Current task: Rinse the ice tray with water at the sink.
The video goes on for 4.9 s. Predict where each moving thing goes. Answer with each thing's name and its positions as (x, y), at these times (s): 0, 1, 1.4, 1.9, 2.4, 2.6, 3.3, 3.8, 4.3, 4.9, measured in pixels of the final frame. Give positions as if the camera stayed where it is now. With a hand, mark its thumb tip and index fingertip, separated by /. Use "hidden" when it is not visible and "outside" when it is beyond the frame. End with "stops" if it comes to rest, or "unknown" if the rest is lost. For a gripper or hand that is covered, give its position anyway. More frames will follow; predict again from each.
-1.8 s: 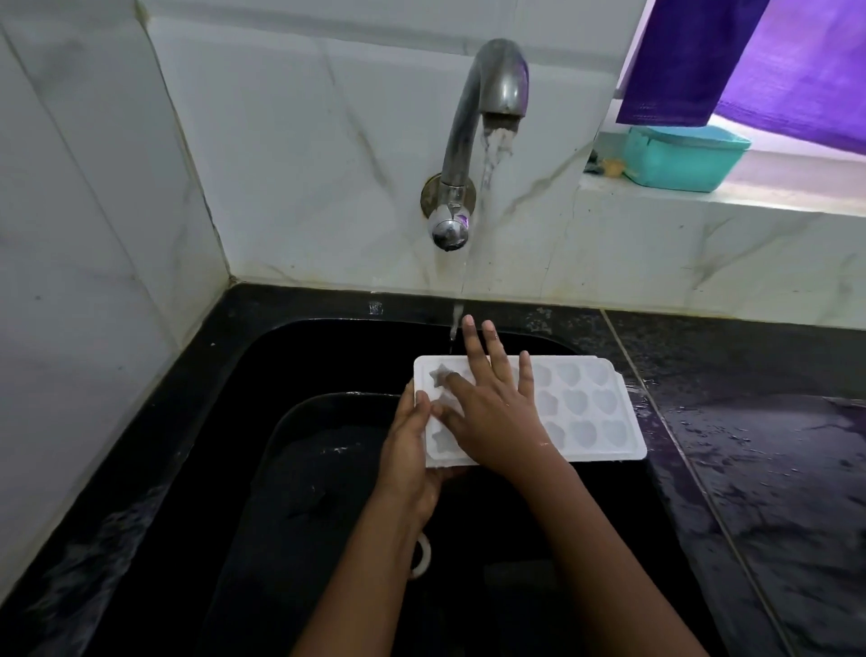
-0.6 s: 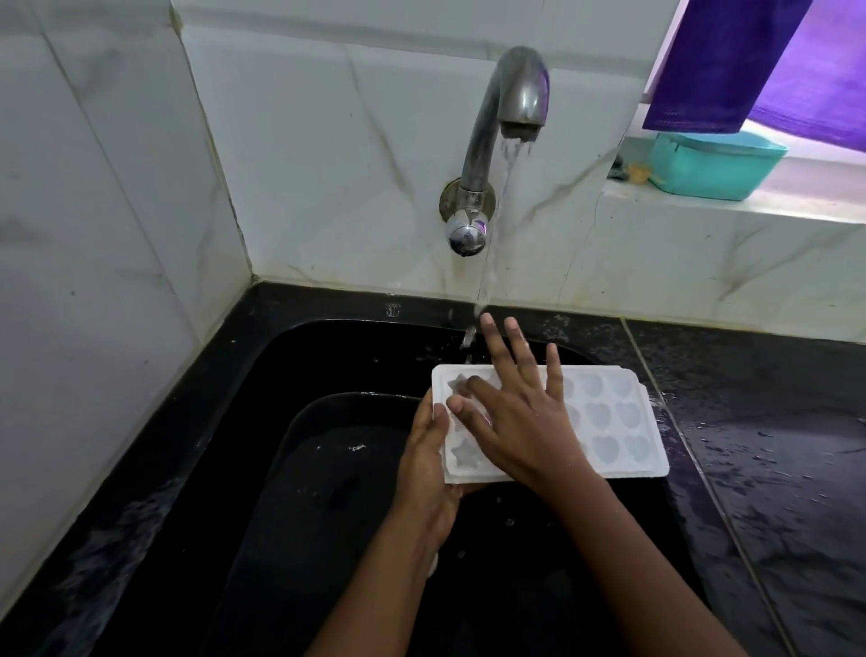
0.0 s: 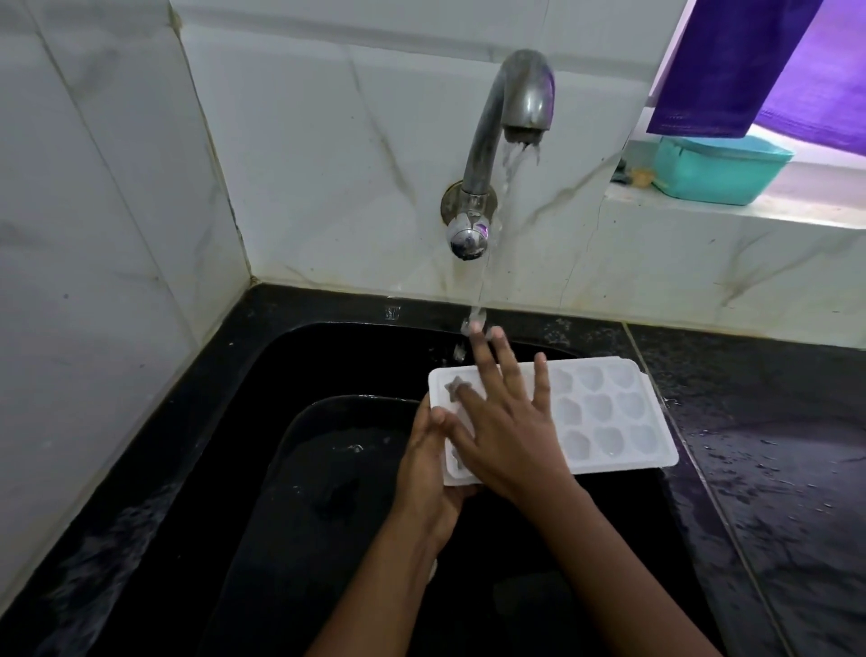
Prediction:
white ice tray: (552, 420) (536, 409) (536, 411) (526, 404) (528, 404) (522, 404) (516, 409) (500, 392) (501, 382) (504, 378)
left hand: (447, 405)/(462, 383) (437, 405)/(450, 380) (443, 408)/(453, 382) (440, 404)/(448, 378) (441, 406)/(447, 378) (435, 404)/(443, 378) (433, 402)/(440, 376) (411, 399)/(415, 373) stops
right hand: (440, 402)/(453, 397) (441, 433)/(448, 418) (452, 422)/(456, 422) (448, 423)/(445, 410) (451, 422)/(456, 410) (445, 426)/(450, 406) (448, 426)/(449, 414) (471, 423)/(465, 420) (442, 440)/(450, 440) (443, 438)/(451, 431)

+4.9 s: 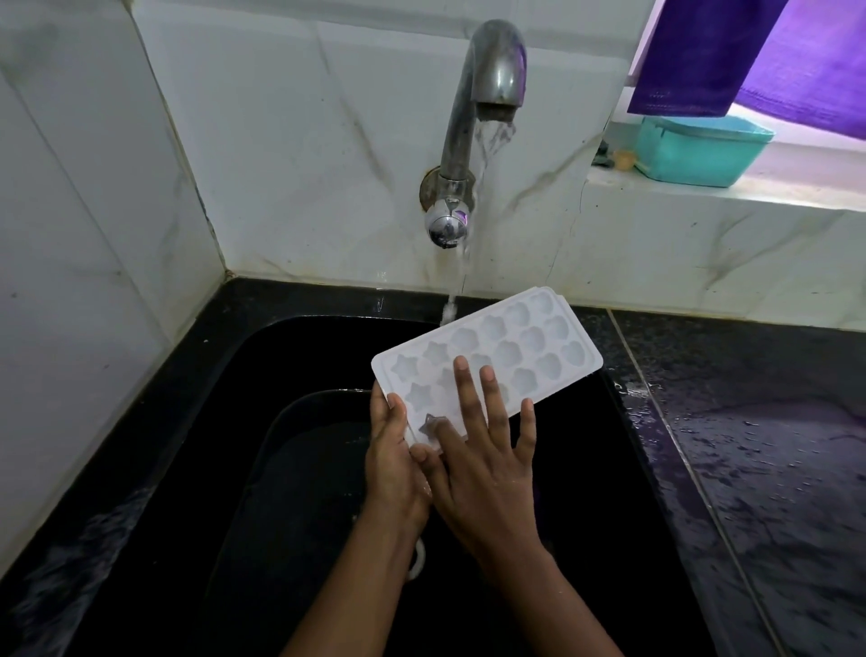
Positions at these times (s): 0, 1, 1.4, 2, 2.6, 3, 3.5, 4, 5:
white ice tray: (487, 368) (487, 375) (473, 388) (447, 407) (443, 413) (437, 416) (457, 425) (506, 400) (321, 397)
left hand: (397, 394)/(399, 364) (398, 394)/(404, 366) (385, 399)/(395, 374) (353, 389)/(373, 377) (344, 393)/(358, 378) (338, 387)/(359, 379) (348, 407)/(373, 415) (408, 441)/(415, 420) (205, 407)/(195, 367)
right hand: (426, 432)/(434, 423) (424, 435)/(431, 430) (424, 422)/(410, 399) (455, 383)/(488, 346) (466, 386)/(501, 359) (445, 403)/(457, 360) (547, 411)/(552, 391) (595, 392)/(601, 358) (428, 450)/(435, 405)

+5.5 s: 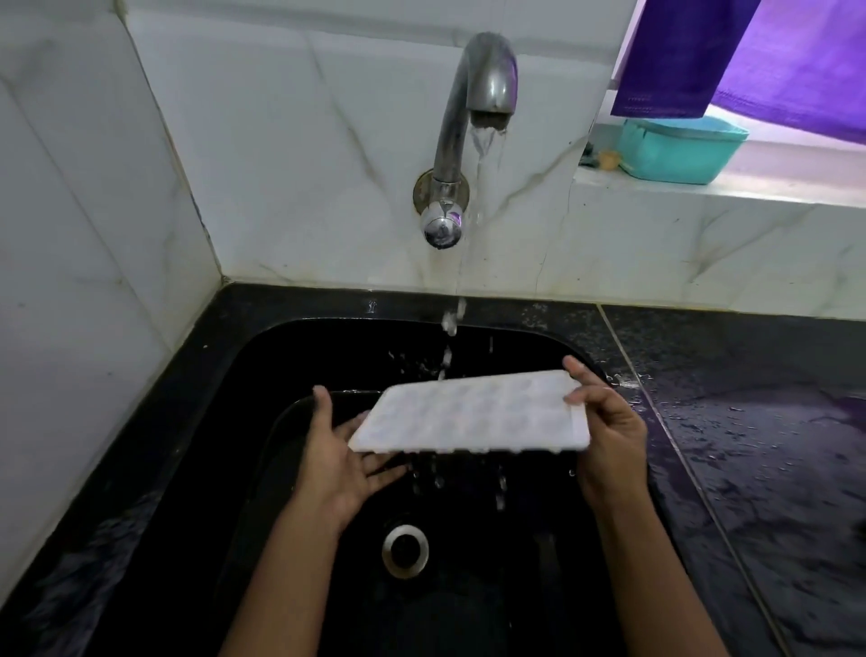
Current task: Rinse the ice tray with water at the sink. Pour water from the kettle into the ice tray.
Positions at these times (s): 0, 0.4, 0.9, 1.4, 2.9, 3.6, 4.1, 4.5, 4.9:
white ice tray: (476, 413) (508, 401) (337, 368) (326, 365) (461, 368) (429, 496) (660, 467) outside outside
left hand: (329, 390)/(385, 409) (413, 417)/(412, 394) (243, 374)/(231, 347) (230, 371)/(222, 342) (332, 343)/(309, 309) (361, 482)/(341, 491) (500, 362)/(499, 361) (704, 606)/(713, 572) outside/(828, 656)
right hand: (553, 399)/(563, 402) (601, 394)/(600, 370) (464, 362)/(450, 341) (436, 189)/(424, 233) (568, 311)/(618, 262) (510, 469)/(538, 473) (815, 532)/outside outside outside

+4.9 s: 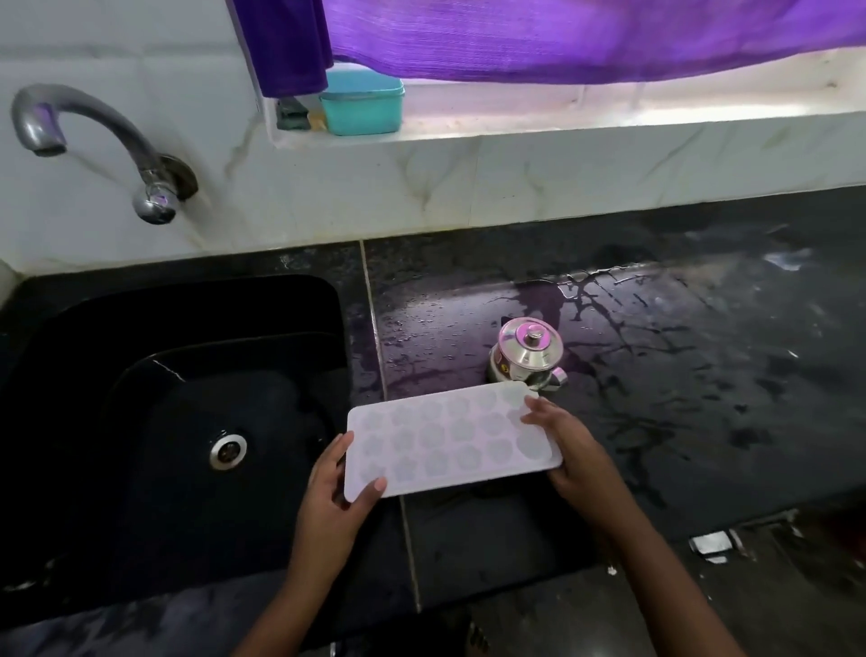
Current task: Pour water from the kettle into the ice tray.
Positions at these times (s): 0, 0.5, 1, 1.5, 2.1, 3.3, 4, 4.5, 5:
white ice tray: (451, 439) (458, 452) (469, 451) (520, 416) (509, 417) stops
small steel kettle with lid: (525, 356) (525, 356) (542, 349) (571, 339) (515, 371) (501, 365) stops
left hand: (389, 482)/(359, 432) (410, 503)/(362, 444) (444, 505)/(367, 432) (499, 457)/(428, 420) (392, 404)/(371, 377) (465, 473)/(424, 376) stops
right hand: (535, 451)/(520, 417) (555, 369)/(554, 381) (570, 346)/(589, 366) (611, 322)/(635, 337) (542, 341)/(566, 355) (512, 333)/(533, 342) (505, 328)/(514, 337) (508, 327)/(521, 338) (508, 325)/(508, 333)

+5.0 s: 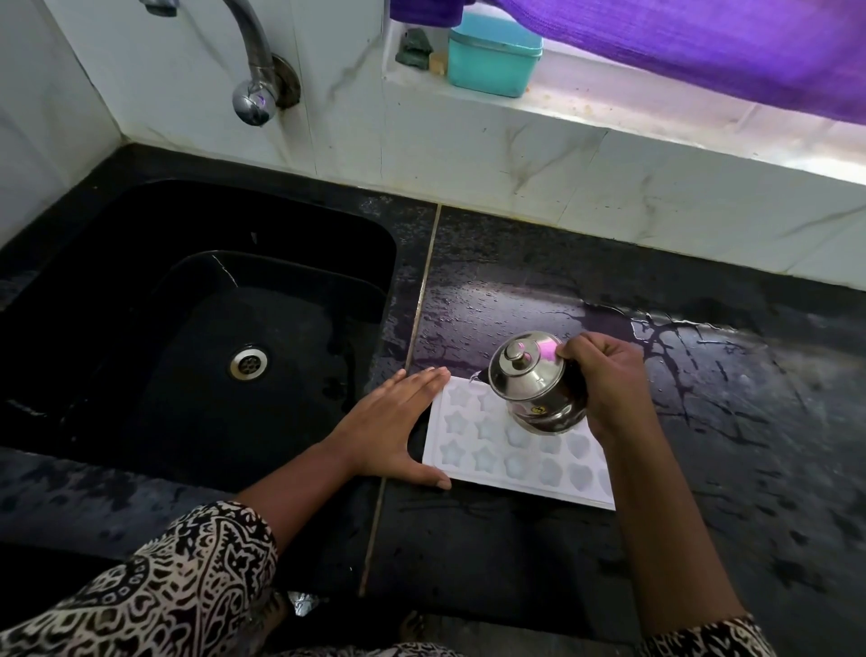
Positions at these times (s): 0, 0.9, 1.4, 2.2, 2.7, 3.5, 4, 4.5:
small steel kettle with lid: (537, 383) (573, 387) (582, 396) (572, 397) (565, 395) (560, 394) (566, 396) (576, 395)
right hand: (559, 346)/(557, 355) (607, 356)/(619, 371) (609, 362)/(626, 381) (595, 359)/(607, 377) (586, 355)/(589, 370) (577, 352)/(582, 370) (584, 350)/(596, 374) (602, 357)/(612, 373)

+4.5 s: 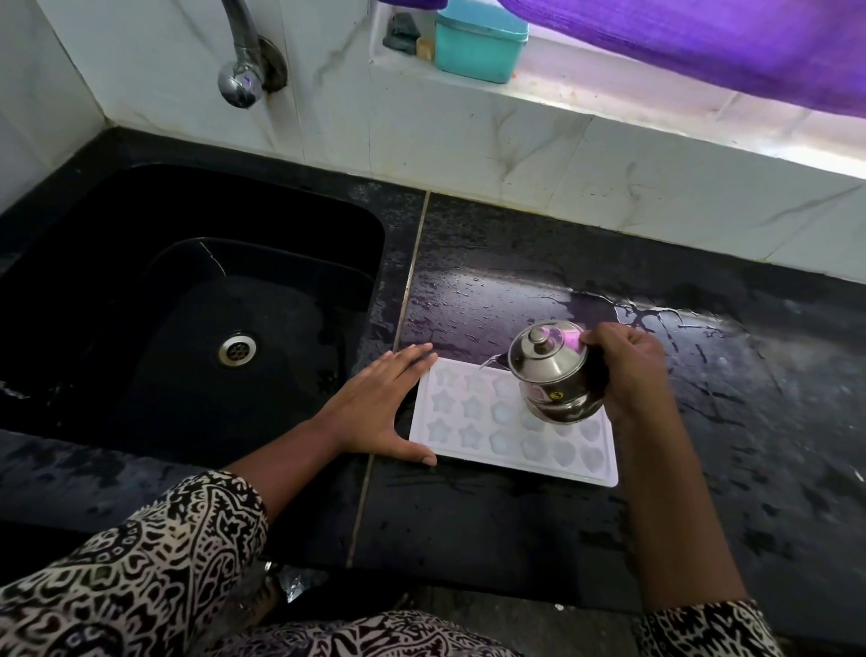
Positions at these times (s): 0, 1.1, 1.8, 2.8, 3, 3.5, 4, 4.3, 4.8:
small steel kettle with lid: (558, 371) (586, 382) (589, 381) (595, 385) (608, 382) (625, 396) stops
left hand: (440, 458)/(436, 348) (440, 459)/(435, 351) (441, 459)/(436, 351) (441, 460)/(436, 351) (441, 459)/(436, 351) (440, 460)/(437, 351) (441, 460)/(436, 351) (440, 460)/(438, 351) (440, 435)/(418, 324)
right hand: (583, 334)/(592, 349) (615, 346)/(626, 362) (619, 347)/(624, 359) (625, 352)/(634, 367) (648, 359)/(662, 377) (654, 364)/(665, 380) stops

